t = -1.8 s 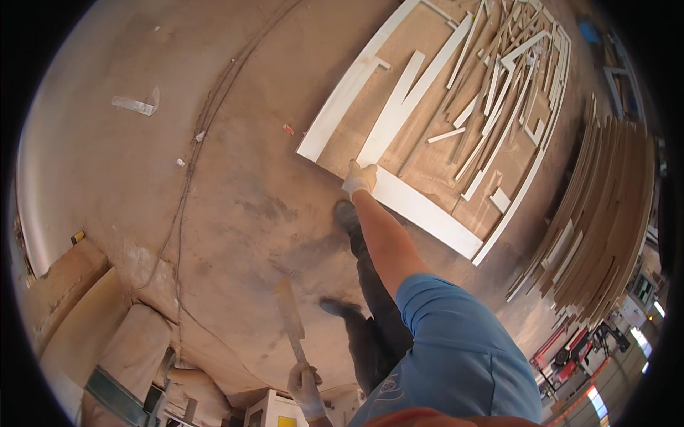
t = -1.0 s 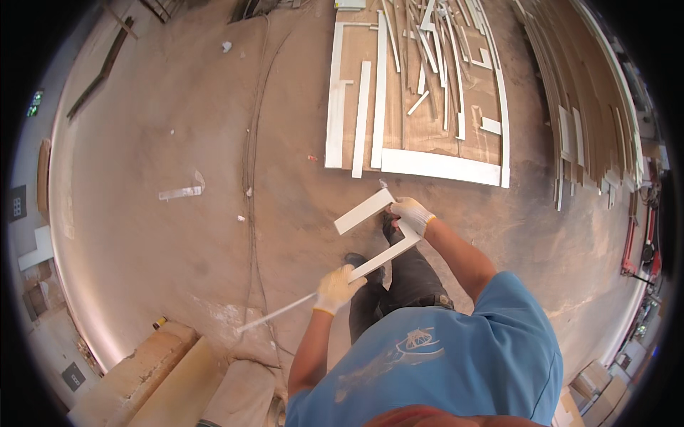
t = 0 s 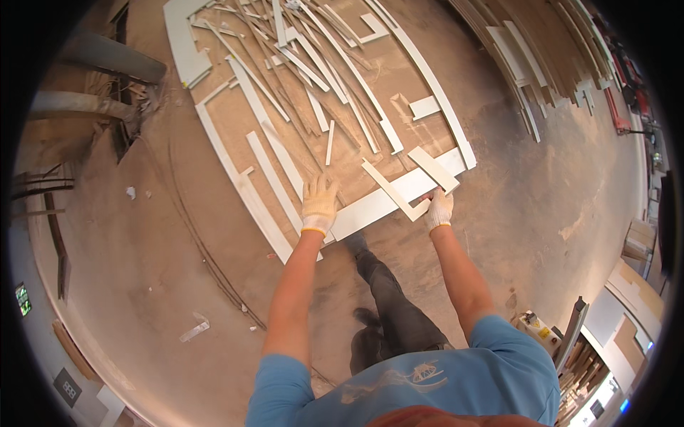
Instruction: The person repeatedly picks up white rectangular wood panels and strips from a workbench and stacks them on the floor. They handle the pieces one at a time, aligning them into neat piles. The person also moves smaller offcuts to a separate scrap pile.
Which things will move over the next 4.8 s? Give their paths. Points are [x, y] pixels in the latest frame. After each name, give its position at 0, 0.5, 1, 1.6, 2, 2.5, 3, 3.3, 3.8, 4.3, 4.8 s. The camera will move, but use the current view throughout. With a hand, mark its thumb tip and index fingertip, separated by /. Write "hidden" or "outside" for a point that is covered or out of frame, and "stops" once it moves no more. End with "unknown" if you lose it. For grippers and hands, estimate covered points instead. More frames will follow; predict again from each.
U-shaped white offcut: [425, 203] [394, 97] [394, 97] [394, 97] [394, 97] [394, 97] [394, 97] [394, 97] [394, 97] [394, 97] hidden
left hand: [334, 200]/[334, 186] [310, 260]/[313, 268] [309, 257]/[318, 261] [344, 320]/[351, 320] [365, 300]/[373, 305] [511, 291]/[507, 276] [472, 201]/[461, 202] [550, 165]/[546, 166] [487, 162]/[488, 163] [438, 57]/[436, 63] outside
right hand: [437, 186]/[437, 185] [423, 155]/[422, 161] [411, 294]/[412, 294] [352, 304]/[355, 300] [382, 341]/[371, 336] [504, 300]/[502, 296] [500, 308]/[499, 307] [543, 257]/[540, 256] [566, 181]/[561, 179] [547, 110]/[545, 112] [500, 34]/[499, 41]

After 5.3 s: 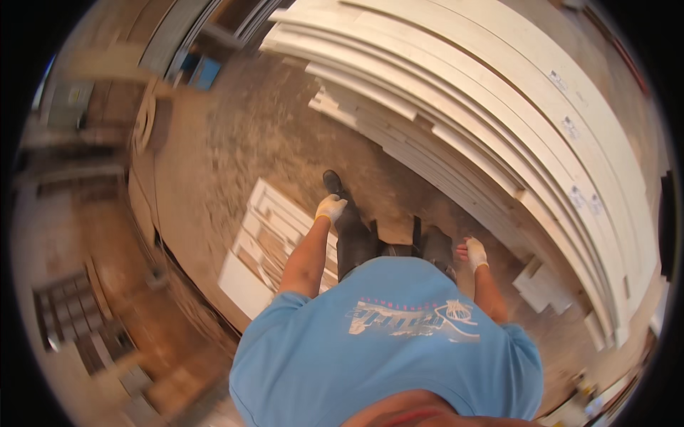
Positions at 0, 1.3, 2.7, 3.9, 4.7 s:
bundle of long white wood strips: hidden [390, 139] [407, 151] [411, 154] [411, 165]
left hand: [346, 199]/[341, 199] [349, 104]/[353, 97] [368, 120]/[372, 112] [362, 139]/[363, 127] [335, 132]/[338, 123]
right hand: [468, 238]/[464, 239] [405, 157]/[407, 155] [412, 153]/[415, 161] [413, 153]/[415, 156] [412, 164]/[414, 164]

